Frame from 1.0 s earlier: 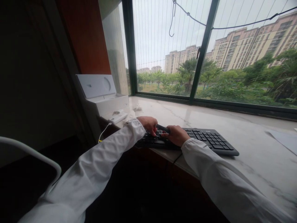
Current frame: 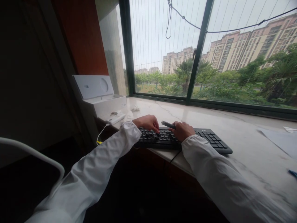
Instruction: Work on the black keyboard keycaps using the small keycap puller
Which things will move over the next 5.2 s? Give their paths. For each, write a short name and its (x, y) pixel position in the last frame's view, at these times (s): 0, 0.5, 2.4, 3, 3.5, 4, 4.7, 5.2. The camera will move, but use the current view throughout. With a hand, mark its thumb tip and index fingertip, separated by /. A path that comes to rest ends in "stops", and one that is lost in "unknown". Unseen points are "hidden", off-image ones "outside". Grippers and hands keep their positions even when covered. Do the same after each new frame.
left hand: (159, 133)/(158, 131) (161, 137)/(160, 134) (160, 138)/(159, 134) (160, 137)/(159, 133) (160, 137)/(158, 132) (162, 136)/(158, 131) (149, 137)/(150, 135) (151, 139)/(152, 134)
right hand: (169, 129)/(173, 127) (170, 129)/(175, 127) (170, 129)/(175, 127) (171, 128)/(175, 128) (172, 128)/(176, 127) (171, 129)/(175, 127) (168, 132)/(171, 130) (167, 134)/(167, 132)

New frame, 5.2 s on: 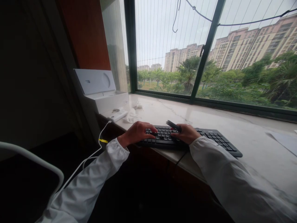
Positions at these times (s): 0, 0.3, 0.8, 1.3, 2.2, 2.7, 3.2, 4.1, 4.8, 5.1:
small dark keycap puller: (174, 125) (174, 125) (175, 125) (175, 124) (175, 124) (183, 118) (184, 119) stops
right hand: (172, 134)/(172, 131) (172, 130)/(173, 130) (172, 129)/(173, 129) (173, 129)/(173, 129) (173, 129)/(173, 129) (182, 122)/(184, 122) unknown

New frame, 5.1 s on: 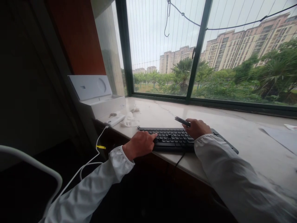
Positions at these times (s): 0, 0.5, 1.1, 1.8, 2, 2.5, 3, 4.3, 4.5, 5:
black keycap: (138, 127) (138, 127) (138, 127) (136, 125) (137, 125) (140, 130) (147, 136) (150, 136) (150, 136) (153, 136)
left hand: (152, 140)/(157, 134) (153, 139)/(154, 137) (142, 134)/(149, 129) (138, 127)/(138, 125) (139, 128)/(139, 125) (143, 133)/(144, 130) (146, 137)/(151, 135) (150, 137)/(152, 135) (150, 137)/(152, 136) (153, 137)/(154, 135)

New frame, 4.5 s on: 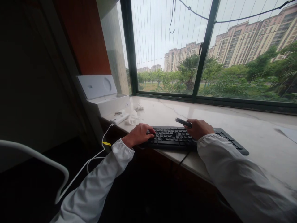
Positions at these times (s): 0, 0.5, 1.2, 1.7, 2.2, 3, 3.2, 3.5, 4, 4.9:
black keycap: (154, 134) (157, 134) (165, 136) (164, 136) (164, 136) (163, 137) (164, 137) (164, 137) hidden hidden
left hand: (154, 135)/(156, 134) (157, 135)/(158, 133) (166, 136)/(163, 136) (165, 137)/(165, 136) (165, 137)/(163, 136) (165, 138)/(162, 135) (165, 138)/(162, 136) (165, 139)/(163, 136) (162, 137)/(166, 138) (165, 141)/(166, 136)

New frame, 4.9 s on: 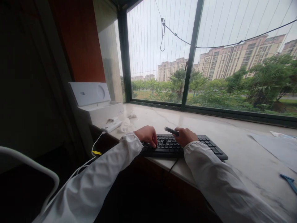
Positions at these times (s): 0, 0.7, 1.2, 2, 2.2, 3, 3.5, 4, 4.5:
black keycap: (165, 141) (165, 141) (165, 141) (165, 141) (165, 141) (163, 136) (146, 138) (147, 142) (147, 142)
left hand: (156, 148)/(157, 143) (156, 148)/(156, 143) (156, 148)/(154, 140) (158, 147)/(154, 141) (156, 140)/(152, 135) (164, 139)/(165, 135) (148, 141)/(146, 138) (148, 144)/(148, 141) (147, 143)/(150, 143)
right hand: (175, 133)/(175, 133) (174, 134)/(175, 133) (173, 134)/(174, 133) (168, 135)/(170, 137) (165, 139)/(167, 139) (161, 135)/(163, 138) stops

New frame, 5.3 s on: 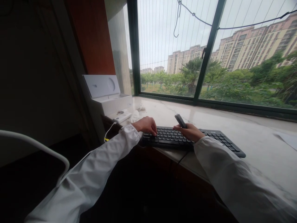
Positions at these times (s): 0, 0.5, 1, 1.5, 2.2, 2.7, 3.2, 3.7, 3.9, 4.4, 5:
small dark keycap puller: (181, 121) (182, 120) (182, 120) (183, 119) (188, 116) (190, 115) (190, 114) (191, 114) (191, 114) (193, 112) (198, 109)
left hand: (157, 136)/(157, 133) (154, 137)/(153, 130) (158, 136)/(155, 130) (155, 133)/(153, 127) (156, 137)/(153, 129) (151, 136)/(149, 129) (159, 137)/(156, 129) (165, 136)/(163, 129) (166, 137)/(165, 130) (173, 138)/(171, 130) (183, 139)/(180, 131)
right hand: (173, 127)/(174, 130) (174, 126)/(175, 128) (175, 126)/(175, 128) (175, 125)/(175, 127) (180, 121)/(179, 123) (181, 120)/(180, 122) (181, 120)/(180, 122) (182, 119)/(181, 121) (182, 119)/(181, 121) (183, 117)/(182, 120) (188, 115)/(186, 117)

